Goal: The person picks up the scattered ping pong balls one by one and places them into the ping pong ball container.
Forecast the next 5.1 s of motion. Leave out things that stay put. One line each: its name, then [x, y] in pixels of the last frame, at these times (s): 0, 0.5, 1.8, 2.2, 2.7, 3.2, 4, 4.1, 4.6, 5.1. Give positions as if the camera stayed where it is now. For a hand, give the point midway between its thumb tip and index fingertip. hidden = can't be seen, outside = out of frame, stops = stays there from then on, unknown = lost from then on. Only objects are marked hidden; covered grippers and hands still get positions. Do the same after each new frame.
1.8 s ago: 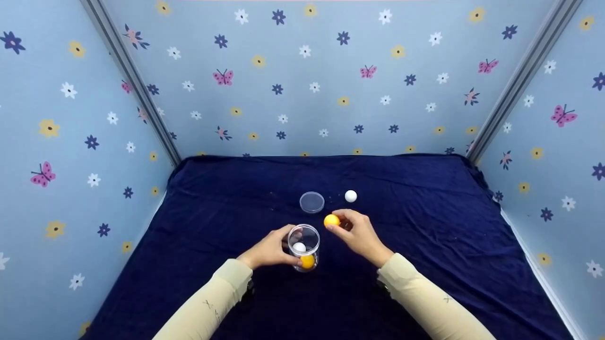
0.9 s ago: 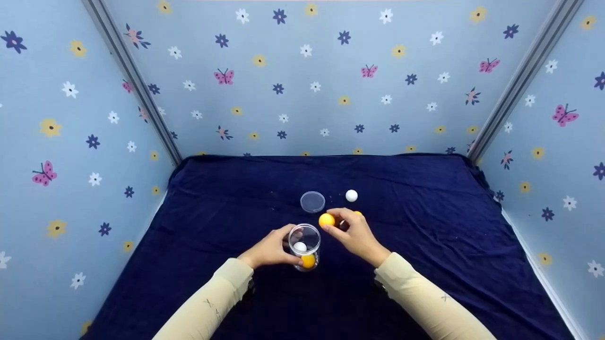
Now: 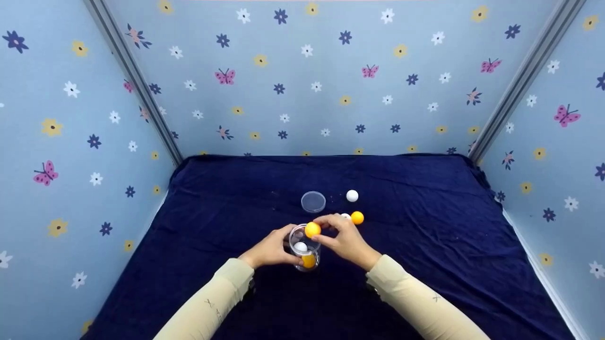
orange ping pong ball: [313, 230] [310, 236] [311, 244] stops
right hand: [306, 226] [304, 233] [305, 233] [310, 229] [319, 226] [327, 226] [333, 227] [334, 226] [343, 221] [346, 220]

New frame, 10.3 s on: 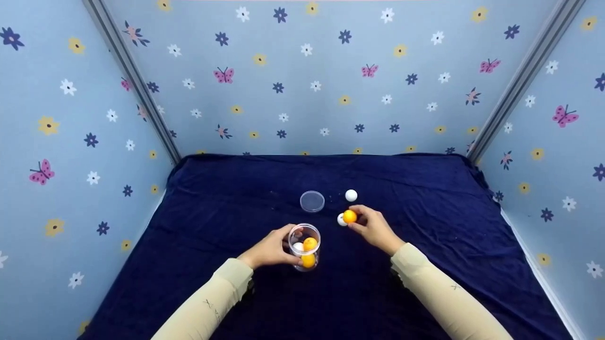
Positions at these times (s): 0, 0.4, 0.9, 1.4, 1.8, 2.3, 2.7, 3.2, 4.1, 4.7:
orange ping pong ball: [350, 216] [344, 216] [338, 216] [333, 216] [327, 217] [321, 221] [317, 224] [313, 229] [308, 237] [308, 239]
right hand: [342, 213] [337, 213] [331, 213] [326, 213] [321, 213] [315, 217] [309, 221] [306, 226] [303, 234] [302, 236]

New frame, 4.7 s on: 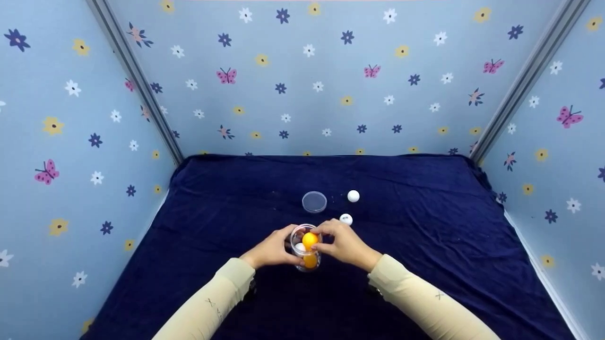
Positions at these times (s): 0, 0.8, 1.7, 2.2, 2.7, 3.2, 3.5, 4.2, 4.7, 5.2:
orange ping pong ball: [310, 240] [302, 251] stops
right hand: [304, 236] [306, 237] [320, 221] [327, 217] [332, 218] [336, 217] stops

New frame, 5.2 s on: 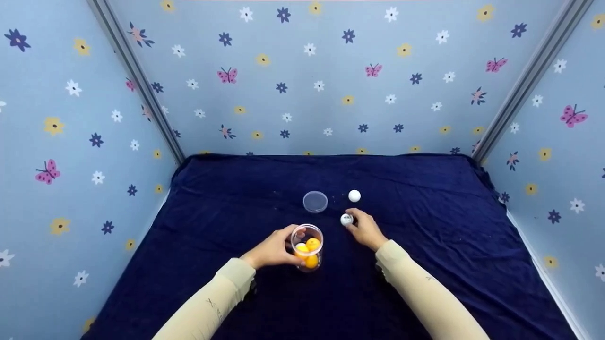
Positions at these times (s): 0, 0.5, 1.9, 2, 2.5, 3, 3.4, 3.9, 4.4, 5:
white ping pong ball with logo: [347, 220] [347, 218] [340, 214] [339, 214] [332, 215] [325, 220] [321, 225] [315, 233] [313, 238] [313, 245]
right hand: [340, 214] [339, 212] [332, 208] [331, 208] [325, 211] [318, 216] [314, 220] [308, 229] [305, 233] [307, 237]

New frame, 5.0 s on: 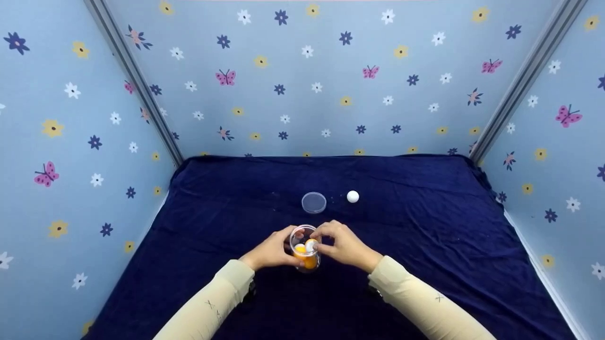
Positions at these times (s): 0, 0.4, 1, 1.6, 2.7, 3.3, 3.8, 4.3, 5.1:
right hand: [306, 238] [308, 232] [322, 222] [336, 213] [350, 201] [350, 199] [351, 197] [349, 192] [347, 193]

